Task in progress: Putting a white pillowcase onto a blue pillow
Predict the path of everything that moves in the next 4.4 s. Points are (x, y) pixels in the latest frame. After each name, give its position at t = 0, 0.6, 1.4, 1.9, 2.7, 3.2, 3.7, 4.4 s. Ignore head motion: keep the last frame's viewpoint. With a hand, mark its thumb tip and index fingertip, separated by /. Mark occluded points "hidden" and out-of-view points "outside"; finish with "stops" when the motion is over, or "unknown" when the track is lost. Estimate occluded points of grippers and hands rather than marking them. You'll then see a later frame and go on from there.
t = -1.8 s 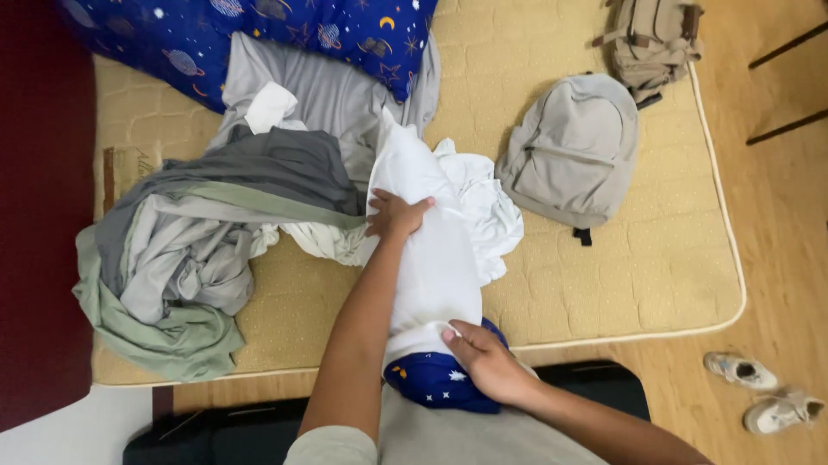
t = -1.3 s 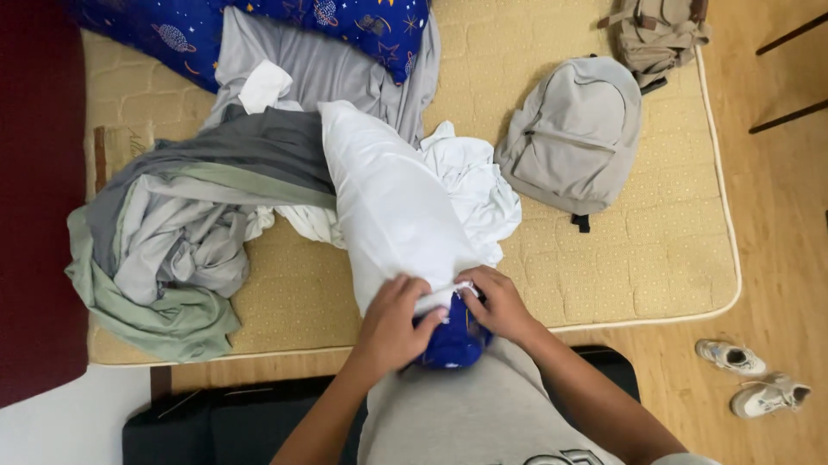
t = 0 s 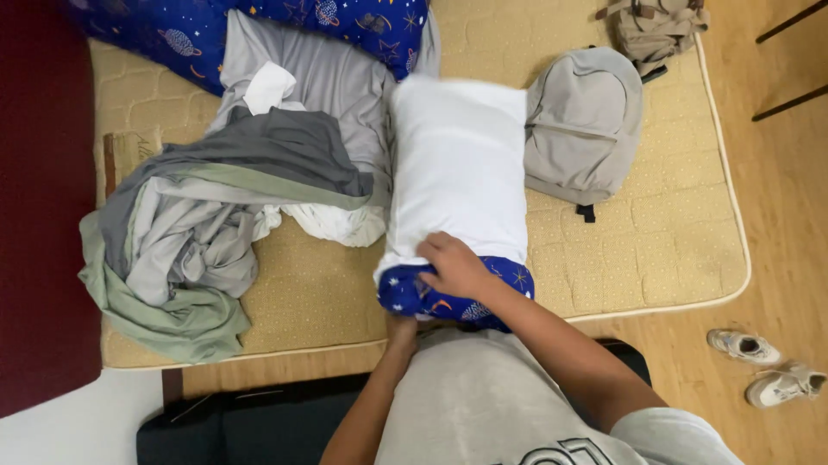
white pillowcase: (458, 174) (443, 176) (447, 205) (434, 208) (431, 225) (433, 212) (421, 212) (415, 202)
blue space-print pillow: (450, 297) (444, 286) (497, 314) (461, 313) (451, 330) (470, 317) (469, 311) (450, 309)
left hand: (403, 303)/(405, 301) (390, 296)/(387, 293) (422, 323)/(429, 315) (421, 221)/(420, 202) (428, 179)/(421, 153) (453, 124)/(432, 130) (442, 124)/(426, 125) (423, 205)/(420, 201)
right hand: (425, 275)/(421, 252) (502, 247)/(504, 248) (469, 198)/(474, 177) (452, 194)/(453, 196) (431, 254)/(420, 256) (487, 208)/(484, 178) (456, 156)/(459, 158) (460, 219)/(461, 206)

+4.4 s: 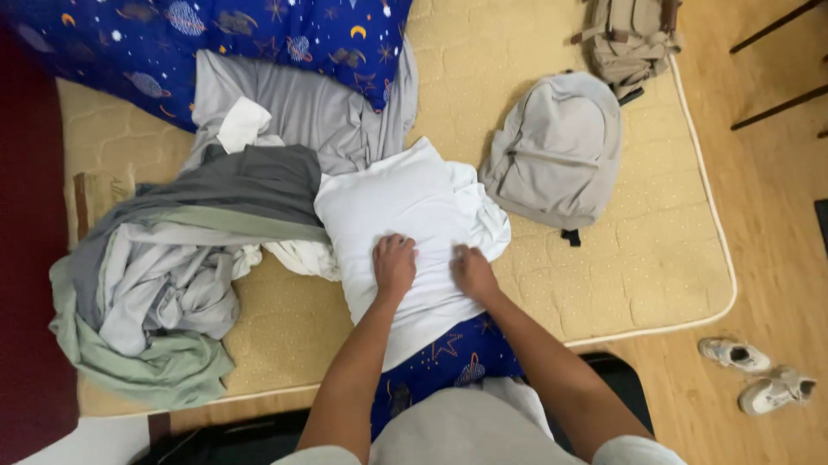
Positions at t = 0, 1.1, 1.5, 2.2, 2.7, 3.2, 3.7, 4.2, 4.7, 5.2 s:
white pillowcase: (408, 248) (395, 267) (396, 271) (407, 278) (408, 277) (416, 280) (399, 289) (424, 280) stops
blue space-print pillow: (446, 362) (448, 371) (442, 384) (450, 391) (455, 389) (455, 388) (435, 381) (450, 381) (451, 380) (457, 390)
left hand: (415, 251)/(412, 246) (415, 281)/(410, 291) (402, 278)/(400, 281) (393, 251)/(394, 250) (388, 250)/(387, 252) (405, 258)/(406, 257) (390, 245)/(387, 238) (431, 244)/(429, 235) (434, 277)/(444, 270) (420, 250)/(418, 246)
right hand: (454, 266)/(455, 251) (423, 229)/(421, 229) (425, 244)/(426, 232) (442, 254)/(437, 249) (435, 233)/(433, 238) (430, 251)/(434, 254) (405, 301)/(404, 307) (441, 273)/(447, 288) (453, 273)/(457, 279) (464, 267)/(463, 259)

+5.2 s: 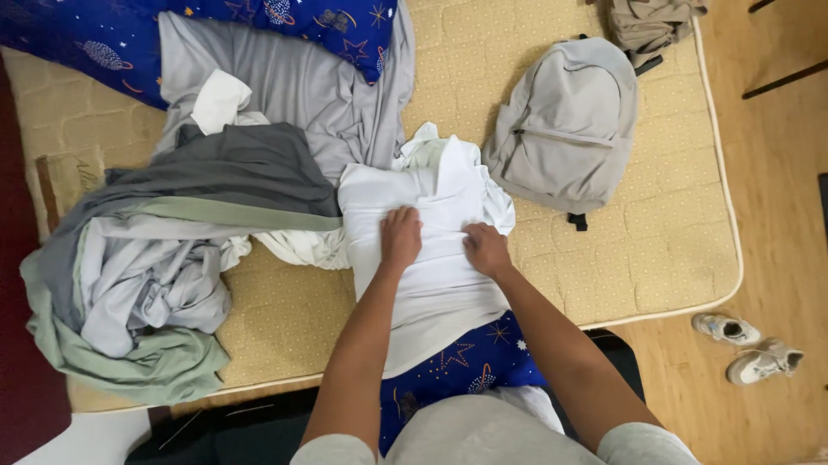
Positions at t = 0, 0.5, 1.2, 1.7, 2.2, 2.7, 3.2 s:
white pillowcase: (427, 258) (427, 259) (447, 264) (436, 265) (433, 263) (436, 263) (443, 269)
left hand: (419, 225)/(417, 221) (372, 240)/(375, 245) (422, 318)/(432, 310) (403, 294)/(409, 290) (411, 295)/(418, 294) (383, 257)/(386, 260) (405, 297)/(407, 303)
right hand: (465, 241)/(463, 233) (470, 235)/(474, 233) (500, 261)/(496, 254) (437, 250)/(433, 243) (416, 238)/(415, 237) (426, 261)/(424, 259) (427, 247)/(429, 246)

